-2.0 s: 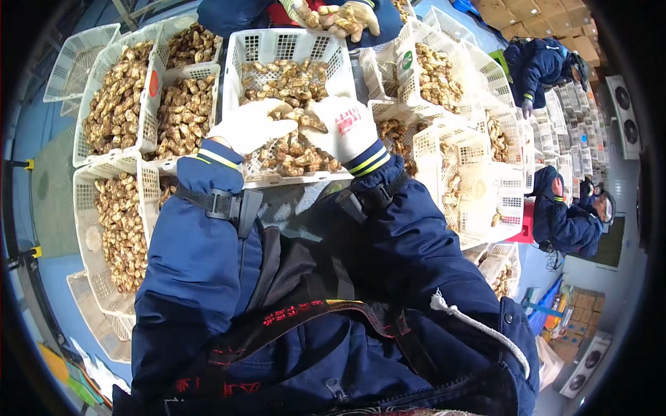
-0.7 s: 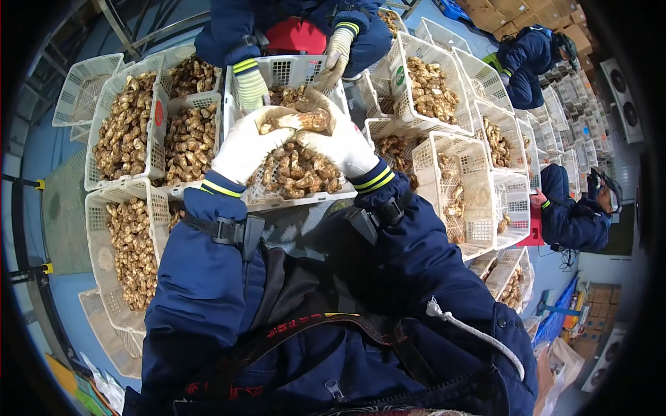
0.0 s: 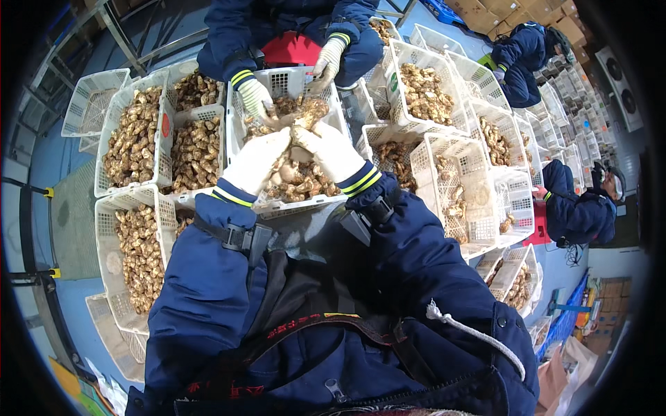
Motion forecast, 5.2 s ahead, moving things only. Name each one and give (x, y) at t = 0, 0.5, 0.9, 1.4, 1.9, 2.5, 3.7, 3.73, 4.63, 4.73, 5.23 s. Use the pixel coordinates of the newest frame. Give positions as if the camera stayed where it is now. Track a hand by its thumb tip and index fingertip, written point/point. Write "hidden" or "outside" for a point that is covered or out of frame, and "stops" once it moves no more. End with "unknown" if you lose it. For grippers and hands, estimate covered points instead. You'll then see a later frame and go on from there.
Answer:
thick pale-stemmed matsutake mushroom: (293, 133) (283, 138) (276, 136) (262, 126) hidden hidden hidden hidden hidden hidden hidden
left hand: (284, 135)/(296, 140) (277, 136)/(275, 125) (269, 126)/(271, 117) (266, 127)/(267, 122) (247, 110)/(254, 106) (237, 107)/(246, 102) (229, 109)/(239, 104) (228, 109)/(238, 103) (290, 137)/(282, 123) (294, 143)/(287, 127) (288, 136)/(295, 136)
right hand: (298, 136)/(297, 131) (285, 156)/(291, 139) (293, 143)/(286, 145) (308, 159)/(299, 148) (372, 123)/(371, 115) (314, 151)/(315, 145) (294, 176)/(294, 176) (293, 176)/(292, 176) (296, 136)/(294, 119) (299, 126)/(291, 117) (300, 126)/(288, 119)

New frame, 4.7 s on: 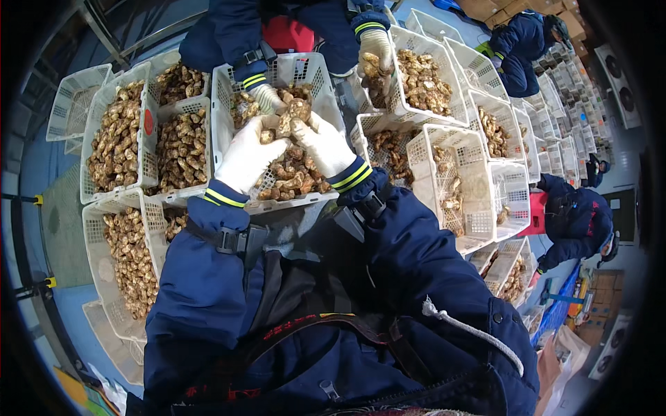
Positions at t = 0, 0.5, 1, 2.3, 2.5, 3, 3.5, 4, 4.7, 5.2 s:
brown-capped matsutake mushroom: (292, 116) (292, 111) (245, 139) (219, 122) (217, 121) hidden hidden hidden hidden hidden
slender matsutake mushroom: hidden hidden hidden hidden hidden (289, 179) (272, 136) (302, 120) (279, 117) (209, 123)
left hand: (286, 140)/(278, 122) (279, 133)/(287, 132) (243, 135)/(248, 138) (204, 116)/(214, 105) (208, 117)/(214, 102) (209, 110)/(225, 102) (263, 131)/(267, 126) (269, 122)/(274, 129) (263, 122)/(268, 123) (202, 123)/(212, 124)
right hand: (291, 122)/(282, 111) (292, 121)/(279, 114) (273, 159)/(274, 130) (286, 185)/(282, 175) (291, 191)/(283, 181) (290, 188)/(287, 174) (279, 141)/(278, 118) (307, 109)/(295, 100) (283, 117)/(283, 103) (276, 128)/(280, 118)

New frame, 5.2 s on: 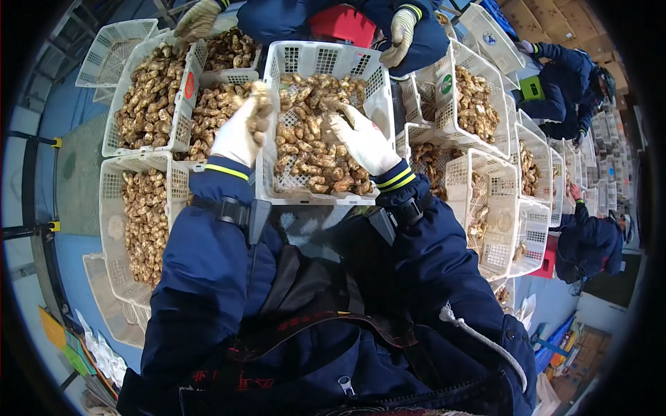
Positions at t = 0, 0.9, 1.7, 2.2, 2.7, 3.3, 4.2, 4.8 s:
slender matsutake mushroom: (260, 101) (315, 123) hidden hidden hidden hidden hidden hidden
mottled matsutake mushroom: hidden hidden hidden hidden (308, 157) (345, 131) (308, 120) (309, 114)
left hand: (253, 99)/(262, 101) (294, 112)/(306, 134) (112, 217)/(113, 211) (272, 128)/(280, 113) (262, 117)/(275, 105) (324, 144)/(329, 135) (298, 126)/(301, 128) (293, 122)/(299, 121)
right hand: (332, 122)/(335, 112) (330, 124)/(323, 109) (341, 142)/(342, 119) (345, 165)/(346, 150) (312, 173)/(314, 168) (360, 122)/(352, 112) (316, 139)/(325, 121) (318, 133)/(328, 130)

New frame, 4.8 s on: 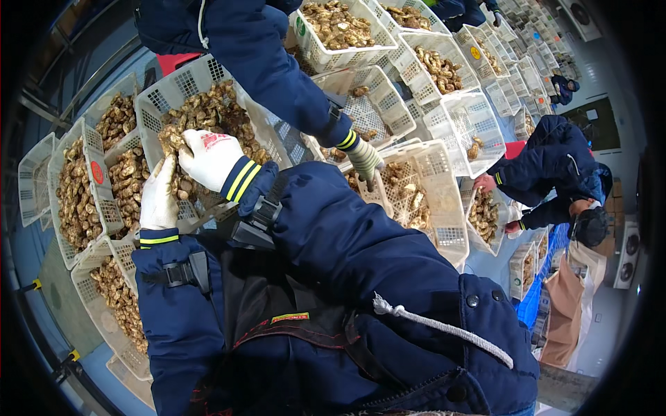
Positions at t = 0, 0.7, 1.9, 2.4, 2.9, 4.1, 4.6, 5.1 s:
white perforated plastic basket: (416, 200) (416, 200) (416, 200) (416, 200) (416, 200) (416, 200) (421, 222) (416, 218)
mottled matsutake mushroom: (173, 142) (175, 143) (166, 144) (175, 148) (183, 144) (177, 163) (163, 151) (168, 157)
left hand: (166, 157)/(175, 152) (172, 156)/(180, 156) (167, 159)/(171, 153) (178, 158)/(189, 152) (189, 155)/(195, 156) (188, 162)/(190, 157) (171, 151)/(176, 148) (179, 153)/(180, 154)
right hand: (182, 154)/(192, 145) (184, 157)/(191, 145) (184, 149)/(186, 145) (198, 133)/(198, 125) (207, 138)/(204, 130) (197, 167)/(190, 140) (456, 240)/(474, 235) (421, 273)/(421, 272)

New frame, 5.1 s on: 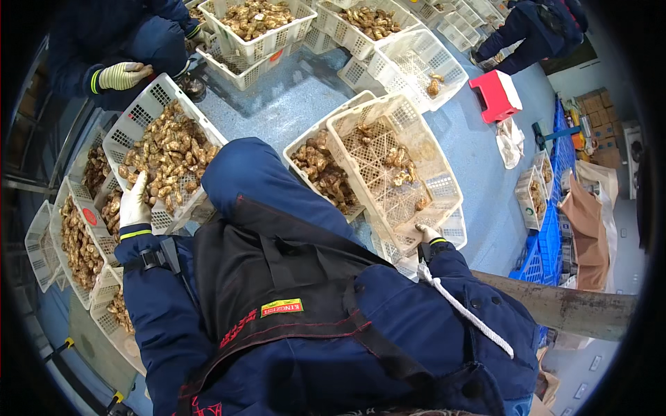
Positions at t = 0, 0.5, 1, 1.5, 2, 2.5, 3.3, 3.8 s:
white perforated plastic basket: (393, 170) (364, 117) (346, 87) (345, 99) (361, 96) (341, 87) stops
mottled matsutake mushroom: (133, 179) (136, 175) (134, 186) (135, 190) (137, 183) (145, 179) (145, 189) (148, 183)
left hand: (141, 172)/(143, 174) (144, 174)/(142, 171) (146, 181)/(146, 181) (150, 180)/(151, 177) (145, 185)/(145, 180) (156, 173)/(168, 173) (150, 183)/(160, 184) (158, 183)/(163, 185)
right hand: (416, 224)/(417, 223) (400, 169)/(397, 171) (381, 130)/(384, 135) (396, 135)/(397, 137) (387, 147)/(391, 149) (371, 96)/(374, 86) (152, 134)/(143, 144) (144, 174)/(138, 159)

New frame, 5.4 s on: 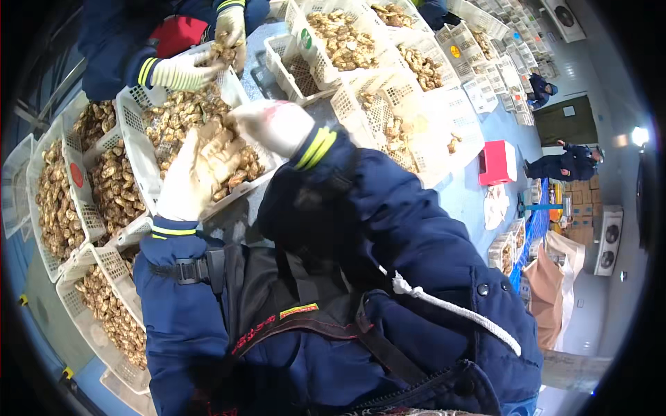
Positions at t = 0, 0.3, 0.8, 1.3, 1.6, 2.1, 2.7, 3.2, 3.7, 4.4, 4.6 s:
small matsutake mushroom: (231, 121) (361, 91) hidden hidden hidden hidden hidden hidden hidden hidden hidden
small matsutake mushroom: hidden hidden (246, 156) (365, 98) hidden hidden hidden hidden hidden hidden hidden
small matsutake mushroom: hidden hidden hidden hidden hidden (212, 176) (220, 133) (374, 92) hidden hidden hidden
round-capped matsutake mushroom: hidden hidden hidden hidden hidden hidden hidden hidden (223, 181) (208, 142) (181, 126)
left hand: (192, 132)/(220, 125) (141, 144)/(159, 133) (127, 147)/(136, 133) (126, 148)/(139, 132) (116, 162)/(126, 143) (111, 160)/(117, 141) (115, 149)/(127, 133) (127, 145)/(138, 130) (134, 158)/(137, 138) (194, 157)/(188, 140) (162, 142)/(181, 142)
right hand: (243, 123)/(234, 115) (358, 96)/(352, 79) (252, 155)/(245, 151) (363, 106)/(364, 96) (264, 136)/(257, 129) (216, 183)/(206, 173) (223, 142)/(208, 123) (374, 85)/(380, 66) (229, 187)/(221, 176) (219, 124)/(213, 128) (205, 114)/(197, 112)

